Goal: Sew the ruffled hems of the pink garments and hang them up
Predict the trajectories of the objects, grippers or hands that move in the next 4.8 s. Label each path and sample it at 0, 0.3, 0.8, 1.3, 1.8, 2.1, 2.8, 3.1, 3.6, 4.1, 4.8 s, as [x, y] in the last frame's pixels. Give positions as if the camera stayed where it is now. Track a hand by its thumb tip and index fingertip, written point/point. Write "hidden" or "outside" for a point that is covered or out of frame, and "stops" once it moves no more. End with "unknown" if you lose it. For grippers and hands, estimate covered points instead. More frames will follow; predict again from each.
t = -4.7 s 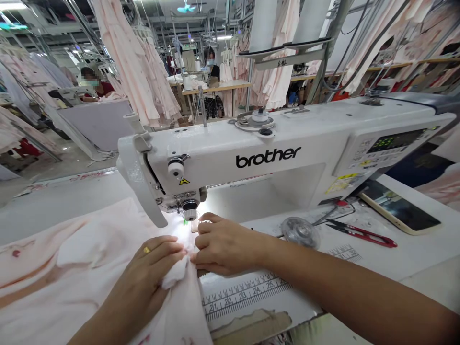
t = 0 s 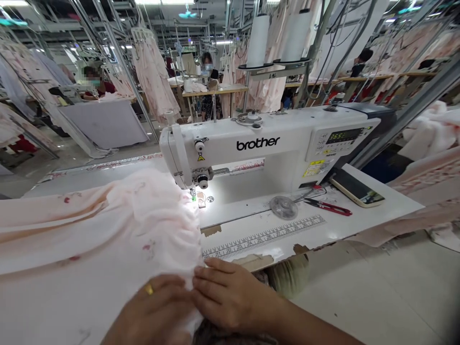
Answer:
large pink printed garment: [97, 254] [95, 243] [118, 226] [127, 214] [123, 217] [124, 213] [119, 217] [117, 216] [121, 218] [120, 213] [122, 213]
left hand: [186, 319]/[194, 302] [171, 213]/[170, 221] [191, 222]/[202, 209] [191, 216]/[199, 204] [171, 210]/[167, 219] [168, 209]/[168, 213] [189, 219]/[198, 207] [183, 210]/[186, 206] [169, 213]/[162, 222] [174, 216]/[195, 209] [179, 201]/[186, 207]
right hand: [198, 300]/[197, 295] [201, 290]/[208, 295] [209, 285]/[198, 286] [209, 266]/[204, 266] [205, 264]/[204, 260] [204, 253]/[213, 256] [204, 247]/[211, 250] [201, 236]/[206, 240] [202, 236]/[208, 240] [202, 234]/[207, 239] [201, 217]/[199, 222]

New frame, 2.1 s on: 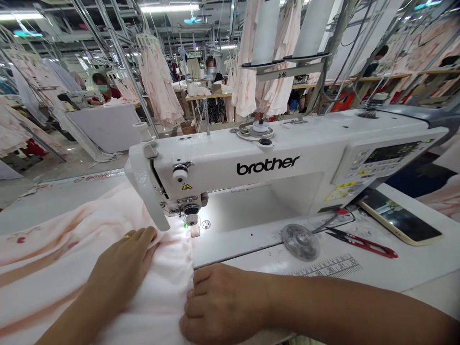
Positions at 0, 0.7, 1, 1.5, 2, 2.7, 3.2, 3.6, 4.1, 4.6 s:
large pink printed garment: [83, 259] [76, 263] [73, 262] [80, 264] [80, 256] [85, 253] [86, 254] [78, 272] [67, 269] [89, 263]
left hand: [151, 242]/[152, 245] [176, 255]/[189, 237] [169, 243]/[173, 235] [152, 245]/[143, 257] [157, 250]/[185, 241] [165, 231]/[174, 236] [172, 231]/[177, 236] [173, 264]/[178, 251] [159, 237]/[153, 256] [183, 248]/[166, 252]
right hand: [189, 321]/[201, 324] [191, 307]/[201, 310] [187, 288]/[195, 291] [188, 290]/[197, 293] [189, 284]/[196, 290] [190, 254]/[189, 260] [191, 244]/[192, 252] [193, 244]/[190, 243] [189, 246]/[194, 249] [197, 267]/[197, 270]

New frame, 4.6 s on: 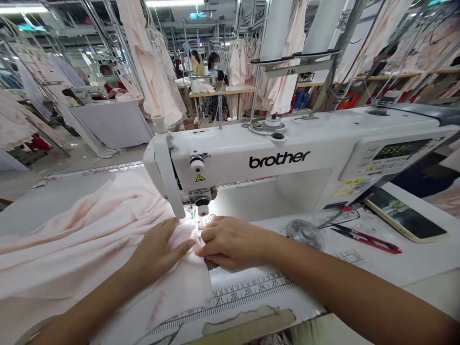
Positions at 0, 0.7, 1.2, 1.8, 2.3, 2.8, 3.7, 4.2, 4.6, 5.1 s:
large pink printed garment: [104, 249] [109, 244] [109, 244] [110, 243] [116, 242] [112, 240] [102, 245] [107, 242] [101, 244] [95, 244]
left hand: [191, 239]/[175, 243] [181, 247]/[185, 251] [179, 234]/[179, 242] [182, 248]/[196, 244] [188, 240]/[190, 250] [176, 254]/[199, 245] [184, 225]/[185, 240] [182, 239]/[195, 233] [180, 244]/[196, 238] [175, 238]/[195, 229]
right hand: [205, 257]/[205, 260] [199, 233]/[200, 234] [204, 233]/[206, 231] [205, 243]/[210, 247] [206, 244]/[204, 246] [205, 243]/[197, 238] [201, 236]/[196, 230] [201, 237]/[208, 235] [201, 234]/[204, 233] [198, 239]/[197, 228]

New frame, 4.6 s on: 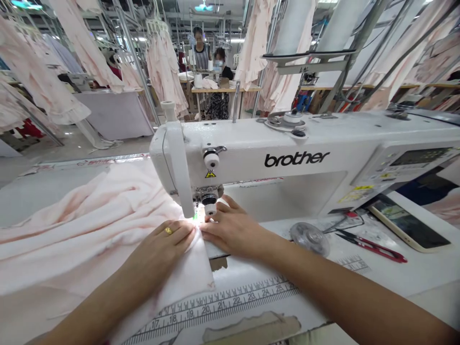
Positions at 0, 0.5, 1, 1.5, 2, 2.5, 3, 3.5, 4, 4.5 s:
large pink printed garment: [97, 240] [98, 239] [93, 241] [86, 242] [88, 242] [88, 239] [92, 232] [91, 230] [92, 232] [96, 227]
left hand: [182, 243]/[198, 237] [176, 236]/[197, 227] [170, 241]/[194, 225] [183, 260]/[192, 262] [170, 251]/[183, 243] [184, 254]/[200, 247] [181, 238]/[198, 230] [185, 243]/[192, 250] [194, 253]/[199, 254] [181, 243]/[200, 239]
right hand: [204, 233]/[207, 232] [200, 239]/[200, 226] [205, 273]/[197, 264] [209, 296]/[215, 284] [211, 294]/[219, 284] [210, 298]/[219, 286] [207, 279]/[199, 271] [206, 265]/[206, 260] [209, 262]/[208, 256] [205, 249]/[203, 243]

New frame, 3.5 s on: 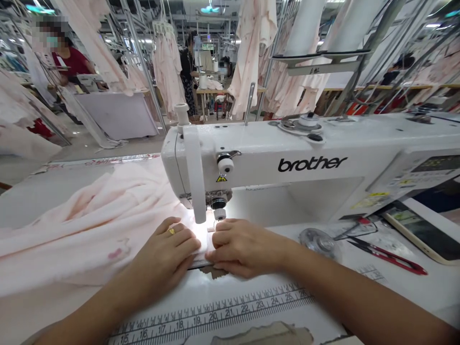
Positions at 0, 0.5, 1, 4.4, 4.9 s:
left hand: [192, 248]/[198, 254] [200, 257]/[206, 259] [187, 247]/[206, 243] unknown
right hand: [213, 271]/[212, 265] [216, 267]/[215, 261] [211, 254]/[210, 247] unknown

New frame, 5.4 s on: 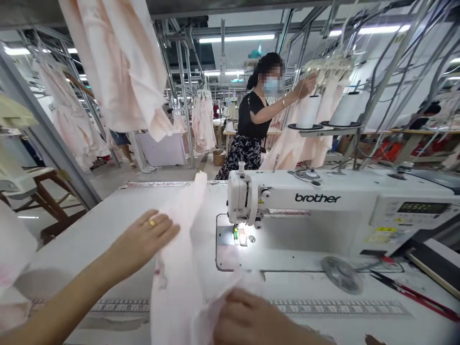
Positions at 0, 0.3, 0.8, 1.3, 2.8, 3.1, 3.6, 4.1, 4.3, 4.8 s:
small pink ruffled fabric piece: [180, 278] [179, 275] [192, 242] [192, 240] [196, 236] [197, 233] [195, 233] stops
left hand: [157, 235]/[175, 233] [178, 236]/[192, 236] [215, 248]/[225, 239] [225, 251]/[238, 242] [227, 240]/[240, 239] [226, 243]/[241, 246] [235, 246]/[240, 246] [233, 244]/[240, 250] [232, 244]/[240, 245] [225, 237]/[238, 236]
right hand: outside [241, 325]/[232, 299] [245, 257]/[239, 255] [241, 276]/[242, 262] [246, 254]/[246, 249] [244, 256]/[245, 251] [238, 249]/[243, 246] [243, 253]/[246, 254] [243, 258]/[242, 250] [243, 253]/[242, 243]

